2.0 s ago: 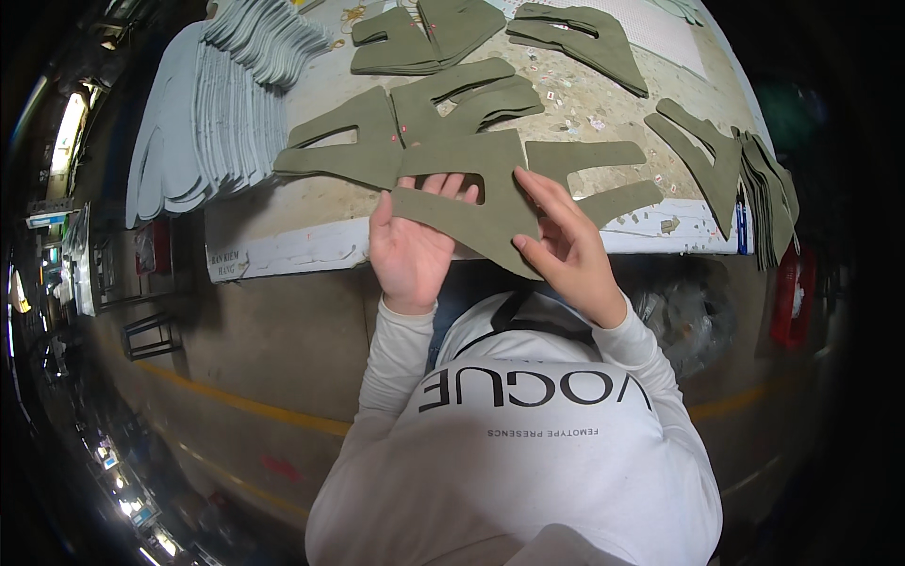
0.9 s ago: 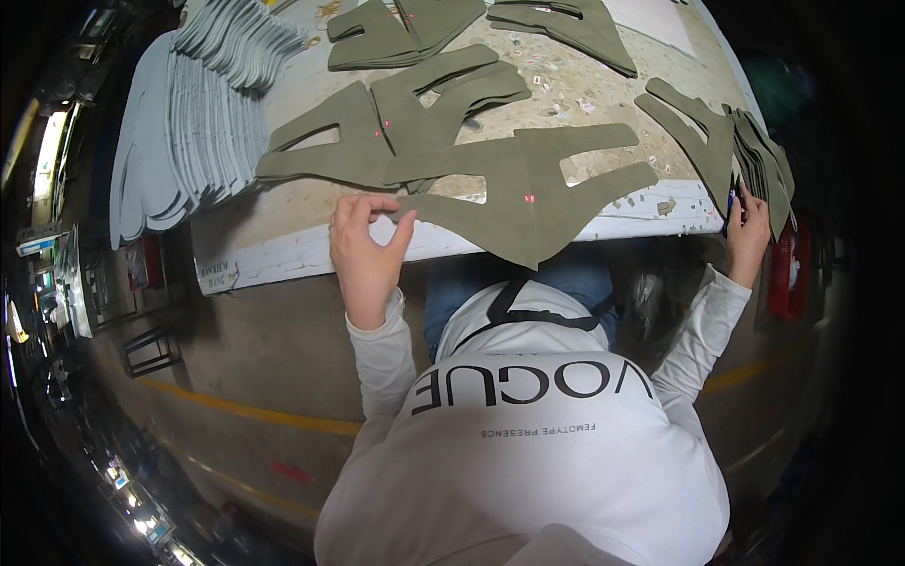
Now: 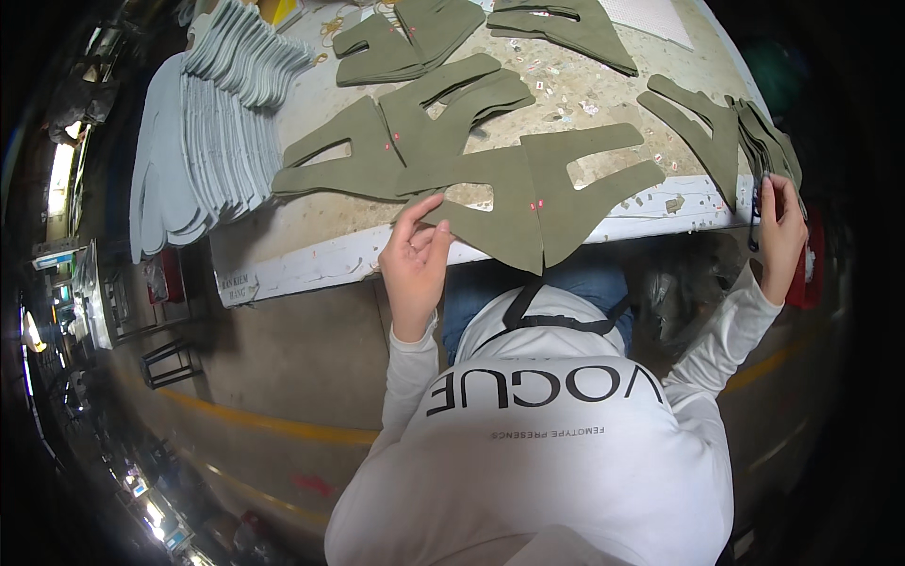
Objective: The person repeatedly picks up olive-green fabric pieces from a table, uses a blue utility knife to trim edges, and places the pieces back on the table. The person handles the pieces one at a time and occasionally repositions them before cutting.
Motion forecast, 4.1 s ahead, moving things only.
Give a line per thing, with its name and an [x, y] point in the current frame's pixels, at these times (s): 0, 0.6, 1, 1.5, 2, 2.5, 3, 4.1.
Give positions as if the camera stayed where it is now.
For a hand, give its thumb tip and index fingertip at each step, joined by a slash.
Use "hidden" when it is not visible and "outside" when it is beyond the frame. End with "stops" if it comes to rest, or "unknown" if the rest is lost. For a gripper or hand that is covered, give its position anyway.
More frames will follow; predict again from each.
blue thread snips: [756, 209] [471, 222] [489, 253] [528, 239] [558, 142] [577, 58] [593, 60] [593, 60]
long-pronged olive fabric piece: [506, 202] [475, 205] [469, 205] [492, 211] [490, 210] [506, 200] [509, 210] [463, 195]
long-pronged olive fabric piece: [559, 187] [559, 187] [559, 187] [559, 187] [559, 187] [559, 187] [560, 226] [571, 173]
left hand: [446, 226]/[436, 198] [446, 225]/[430, 197] [447, 222]/[437, 197] [439, 217]/[425, 193] [423, 217]/[393, 189] [504, 268]/[514, 245] [528, 227]/[526, 169] [569, 223]/[565, 147]
right hand: [763, 179]/[765, 176] [472, 217]/[479, 209] [468, 218]/[476, 214] [505, 210]/[512, 208] [500, 237]/[493, 211] [562, 60]/[558, 47] [526, 192]/[516, 133] [575, 222]/[572, 171]

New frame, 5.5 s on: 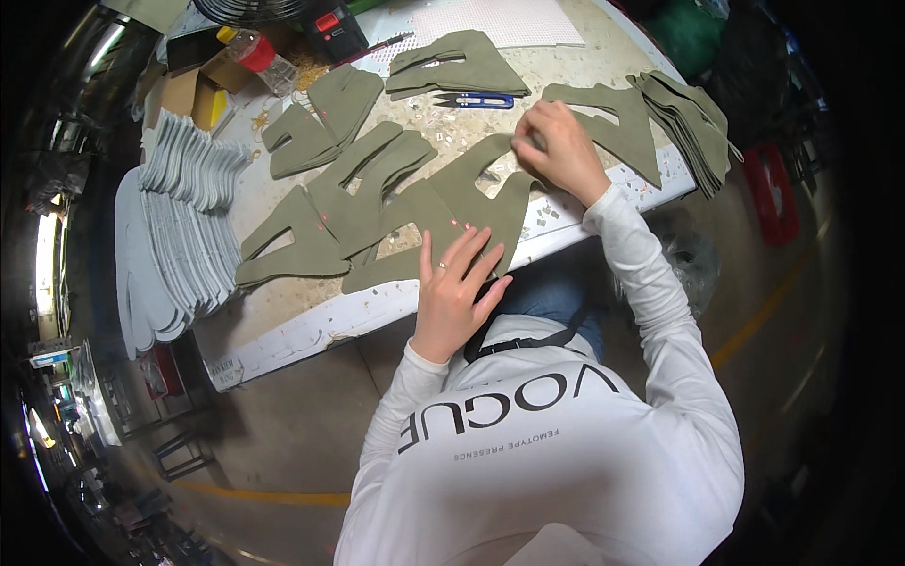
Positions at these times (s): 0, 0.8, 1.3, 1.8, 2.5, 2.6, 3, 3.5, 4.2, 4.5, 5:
long-pronged olive fabric piece: [474, 195] [480, 195] [476, 210] [476, 210] [476, 210] [476, 210] [476, 210] [476, 210] [476, 210] [476, 210] [510, 197]
short notched olive fabric piece: [300, 140] [300, 140] [300, 140] [306, 135] [306, 134] [303, 132] [280, 199] [356, 198] [434, 228] stops
short notched olive fabric piece: [345, 102] [345, 102] [345, 102] [349, 99] [346, 99] [343, 99] [452, 67] [516, 142] [481, 197] stops
left hand: [505, 282]/[500, 249] [498, 298]/[497, 257] [292, 186]/[282, 169] [292, 158]/[276, 156] [307, 137]/[303, 125] [297, 135]/[294, 123] [246, 203]/[245, 181] [355, 251]/[339, 210] [444, 271]/[433, 241] [446, 269]/[435, 242] [395, 282]/[401, 264]
right hand: [515, 151]/[524, 133] [507, 135]/[511, 116] [459, 82]/[456, 61] [375, 88]/[377, 71] [361, 82]/[357, 57] [355, 87]/[347, 59] [461, 43]/[434, 31] [555, 163]/[535, 125] [510, 245]/[506, 205] [508, 252]/[504, 213] [514, 254]/[504, 234]

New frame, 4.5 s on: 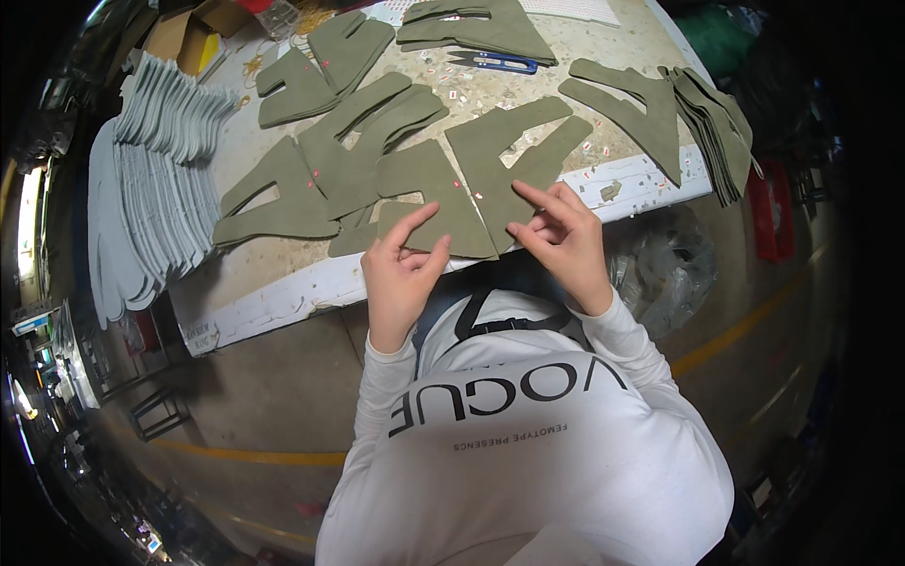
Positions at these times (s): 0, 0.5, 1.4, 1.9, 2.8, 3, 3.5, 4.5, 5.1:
long-pronged olive fabric piece: [356, 238] [356, 238] [356, 238] [391, 234] [516, 196] [565, 208] [531, 198] [494, 212] [606, 156]
long-pronged olive fabric piece: [542, 153] [530, 171] [349, 248] [269, 329] [379, 267] [469, 182] [410, 229] [413, 263] [412, 243]
short notched olive fabric piece: [436, 195] [439, 201] [439, 201] [435, 201] [531, 180] [562, 191] [534, 176] [503, 185] [632, 128]
short notched olive fabric piece: [489, 167] [489, 168] [345, 211] hidden hidden [458, 152] [402, 205] [404, 222] [406, 221]
left hand: [446, 239]/[436, 209] [388, 249]/[396, 230] [333, 270]/[314, 223] [247, 350]/[213, 294] [341, 276]/[345, 200] [425, 215]/[426, 132] [387, 259]/[372, 210] [367, 265]/[358, 230] [385, 267]/[365, 231]
right hand: [514, 228]/[515, 186] [522, 232]/[514, 209] [482, 192]/[470, 147] [457, 178]/[446, 147] [568, 176]/[558, 153] [566, 182]/[554, 159] [546, 167]/[527, 135] [525, 175]/[505, 139] [645, 126]/[624, 91]

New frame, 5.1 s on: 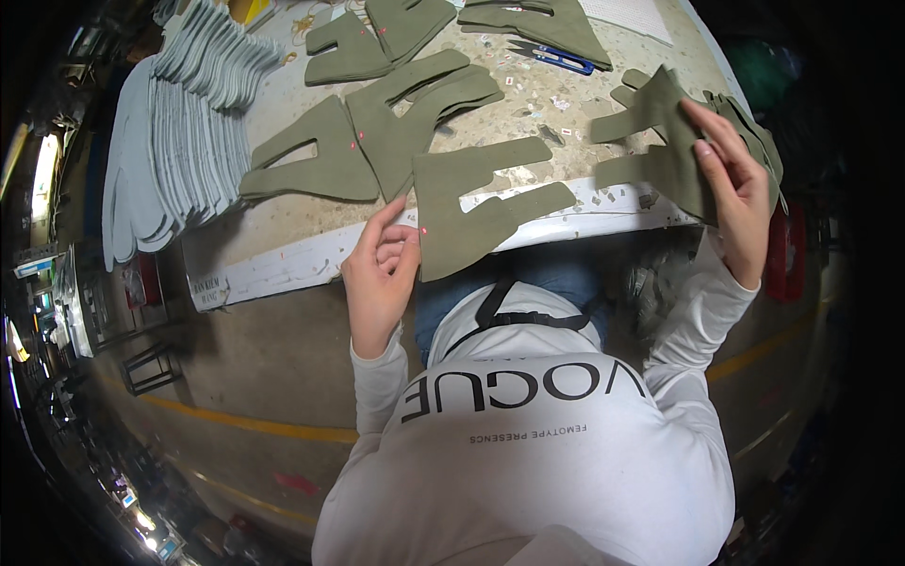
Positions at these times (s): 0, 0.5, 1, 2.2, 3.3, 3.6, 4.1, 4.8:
long-pronged olive fabric piece: [658, 163] [477, 184] [486, 176] [693, 144] [692, 132] stops
long-pronged olive fabric piece: [450, 219] [481, 258] [497, 239] [684, 153] hidden hidden hidden hidden
long-pronged olive fabric piece: [387, 123] [387, 123] [387, 123] [387, 123] [397, 122] [442, 147] [542, 154] [555, 164]
left hand: [417, 241]/[402, 201] [470, 238]/[444, 176] [455, 236]/[433, 173] [441, 216]/[439, 182] [384, 148]/[365, 125] [414, 170]/[391, 118] [521, 192]/[513, 133] [353, 195]/[344, 173]
right hand: [693, 142]/[677, 106] [488, 212]/[469, 171] [491, 208]/[471, 173] [705, 157]/[713, 131] [522, 213]/[507, 187] [468, 191]/[408, 188] [647, 112]/[567, 82] [625, 187]/[624, 162]

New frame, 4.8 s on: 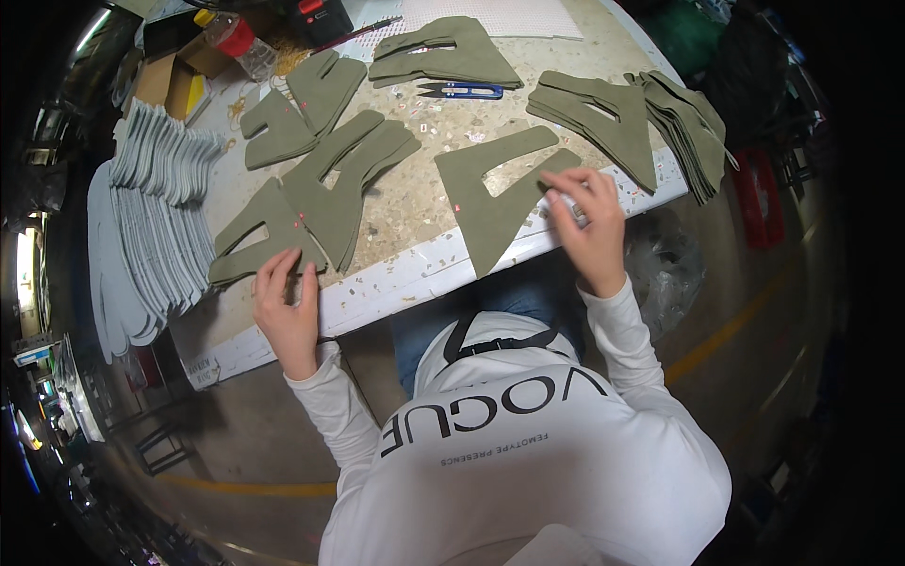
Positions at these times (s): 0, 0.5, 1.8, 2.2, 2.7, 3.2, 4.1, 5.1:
blue thread snips: [465, 91] [465, 91] [465, 91] [483, 95] [567, 107] [558, 191] [575, 173] [512, 103]
long-pronged olive fabric piece: [481, 198] [475, 196] [471, 183] [468, 169] [503, 181] [504, 179] [511, 181] [492, 189]
long-pronged olive fabric piece: [279, 231] [276, 230] [406, 232] stops
left hand: [307, 267]/[295, 248] [288, 261]/[283, 254] [487, 226]/[486, 219] [529, 204]/[512, 183] [513, 180]/[510, 170] [510, 182]/[508, 165] [512, 183]/[508, 173] [513, 235]/[504, 194]
right hand: [557, 199]/[551, 176] [501, 270]/[491, 238] [473, 96]/[462, 76] [494, 107]/[498, 95] [580, 114]/[567, 122] [548, 191]/[553, 193] [582, 178]/[567, 151] [564, 180]/[569, 166]

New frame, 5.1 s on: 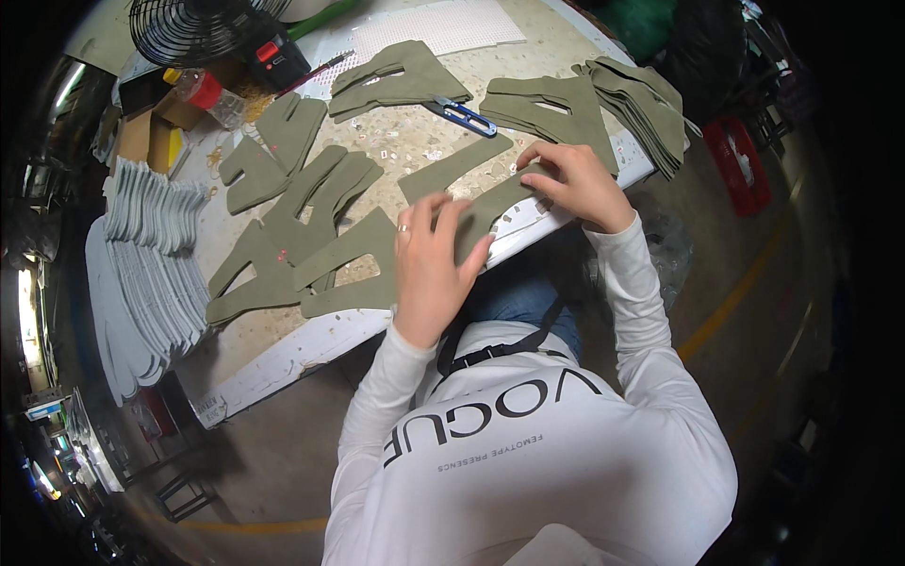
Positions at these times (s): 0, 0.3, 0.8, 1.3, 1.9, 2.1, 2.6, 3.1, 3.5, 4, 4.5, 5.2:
blue thread snips: [464, 116] [464, 116] [460, 118] [519, 117] [483, 187] [482, 188] [478, 192] [476, 204] [486, 202] [481, 206] stops
left hand: [482, 243]/[466, 204] [458, 275]/[443, 250] [465, 250]/[426, 214] [463, 191]/[459, 176] [436, 198]/[435, 184] [436, 197]/[438, 184] [438, 197]/[439, 192] [436, 196]/[433, 200] [435, 196]/[435, 196] [436, 196]/[435, 200] [432, 198]/[433, 203] [427, 195]/[430, 198]
right hand: [526, 181]/[529, 167] [528, 178]/[523, 159] [477, 136]/[481, 122] [525, 120]/[509, 105] [466, 197]/[491, 186] [465, 200]/[492, 188] [464, 198]/[488, 192] [457, 207]/[481, 204] [463, 199]/[478, 203] [460, 204]/[479, 207] stops

